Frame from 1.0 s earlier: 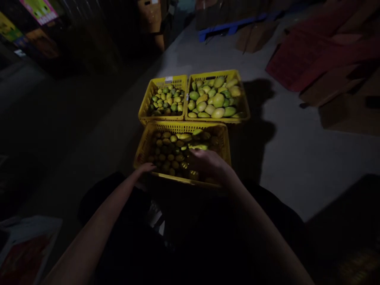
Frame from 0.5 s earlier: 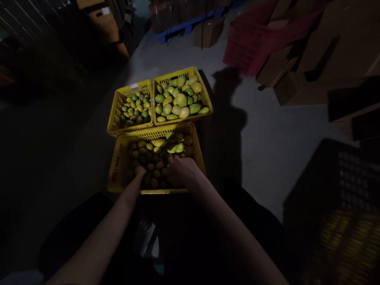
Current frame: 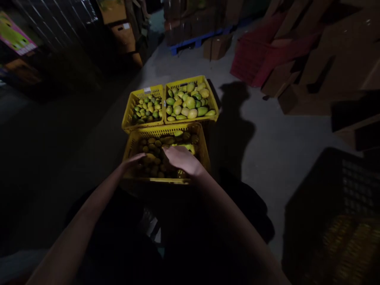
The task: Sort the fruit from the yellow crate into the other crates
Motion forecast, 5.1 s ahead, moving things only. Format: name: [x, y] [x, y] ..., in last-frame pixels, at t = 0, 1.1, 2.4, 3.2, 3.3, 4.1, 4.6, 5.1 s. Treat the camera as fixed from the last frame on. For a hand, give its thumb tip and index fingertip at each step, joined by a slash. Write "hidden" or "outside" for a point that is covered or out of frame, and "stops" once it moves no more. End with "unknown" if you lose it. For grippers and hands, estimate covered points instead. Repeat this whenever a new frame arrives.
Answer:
large yellow lemon: [150, 159] [146, 144] [139, 149] [148, 152] [148, 152] [147, 152] [140, 160] [146, 166]
small yellow lemon: hidden [165, 138] [156, 148] [161, 151] [160, 151] [159, 151] [160, 154] [146, 153]
left hand: [145, 151]/[148, 157] [149, 142]/[152, 140] [145, 156]/[141, 142] [141, 147]/[152, 148] [141, 147]/[152, 149] [141, 147]/[151, 151] [137, 149]/[142, 147] [144, 153]/[145, 155]
right hand: [167, 161]/[166, 154] [161, 132]/[159, 134] [151, 156]/[158, 142] [163, 144]/[158, 149] [163, 143]/[157, 149] [161, 143]/[157, 150] [156, 147]/[158, 144] [139, 173]/[141, 153]

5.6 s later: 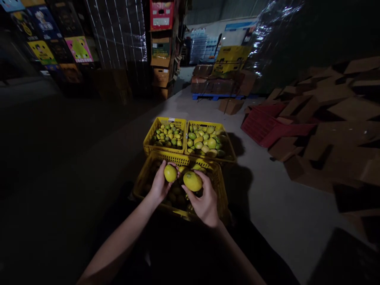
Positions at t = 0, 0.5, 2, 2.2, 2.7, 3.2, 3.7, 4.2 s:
large yellow lemon: [192, 181] [188, 181] [187, 181] [189, 180] [191, 177] [192, 179] [190, 179] [210, 184]
left hand: [167, 160]/[175, 166] [167, 163]/[180, 172] [170, 167]/[175, 170] [175, 168]/[175, 165] [184, 183]/[177, 167] [184, 184]/[177, 167] [168, 161]/[178, 167] [185, 225]/[184, 219]
right hand: [186, 185]/[193, 170] [183, 186]/[189, 172] [188, 178]/[187, 177] [186, 180]/[192, 176] [185, 183]/[194, 172] [185, 183]/[195, 172] [200, 176]/[190, 175] [213, 175]/[207, 174]

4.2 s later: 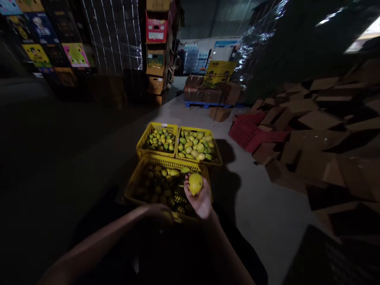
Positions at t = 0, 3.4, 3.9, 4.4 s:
large yellow lemon: [195, 184] [197, 165] [201, 181] [204, 181]
left hand: [172, 223]/[171, 217] [150, 160]/[153, 162] [161, 193]/[160, 196] [165, 186]/[162, 183]
right hand: [198, 175]/[193, 174] [203, 164]/[193, 164] [202, 168]/[203, 171] [208, 169]/[207, 172]

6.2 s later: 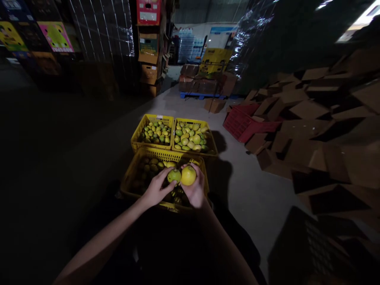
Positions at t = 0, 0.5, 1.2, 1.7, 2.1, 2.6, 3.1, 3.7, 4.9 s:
large yellow lemon: [188, 175] [188, 177] [176, 173] [176, 174] [176, 172] [179, 165] [179, 164] [176, 163] hidden
small green lemon: [174, 177] [173, 174] [164, 174] [163, 173] [164, 173] [163, 165] [165, 164] [162, 159] [148, 164]
left hand: [175, 181]/[176, 169] [174, 182]/[176, 168] [160, 164]/[165, 178] [157, 163]/[161, 176] [165, 165]/[162, 169] [169, 172]/[161, 160] [169, 172]/[164, 158] [159, 160]/[160, 154] [157, 163]/[154, 161]
right hand: [192, 169]/[193, 165] [191, 164]/[191, 164] [178, 164]/[173, 174] [177, 166]/[172, 175] [176, 165]/[174, 169] [172, 170]/[184, 159] [174, 171]/[183, 159] [179, 167]/[181, 157] unknown

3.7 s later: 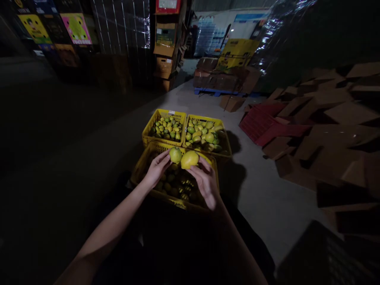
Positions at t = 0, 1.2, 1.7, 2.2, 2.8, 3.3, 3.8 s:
large yellow lemon: [189, 160] hidden hidden [171, 180] [196, 168] [196, 168] [206, 176]
small green lemon: [175, 155] [159, 159] [159, 160] [162, 158] [179, 164] [172, 168] hidden
left hand: [172, 156]/[173, 150] [168, 158]/[165, 157] [167, 158]/[164, 156] [161, 150]/[163, 156] [182, 172]/[179, 157] [175, 166]/[178, 167] [157, 149]/[160, 151]

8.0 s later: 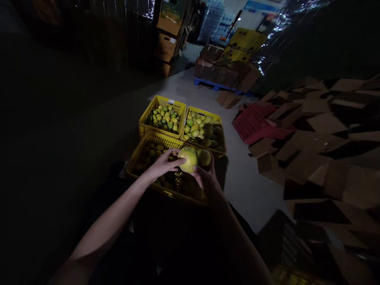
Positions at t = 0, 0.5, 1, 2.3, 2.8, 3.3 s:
large yellow lemon: [204, 158] [197, 158] [199, 163] [196, 161] [195, 170] [196, 173]
large green-yellow citrus fruit: [188, 159] [179, 154] [162, 151] [169, 157] [176, 166] [175, 170]
left hand: [185, 160]/[184, 154] [177, 148]/[180, 148] [160, 138]/[169, 140] [168, 143]/[173, 142] [177, 150]/[187, 152] [174, 149]/[184, 148]
right hand: [194, 167]/[202, 151] [194, 160]/[205, 149] [210, 157]/[193, 152] [204, 154]/[197, 152] [204, 159]/[193, 158] [207, 163]/[192, 159]

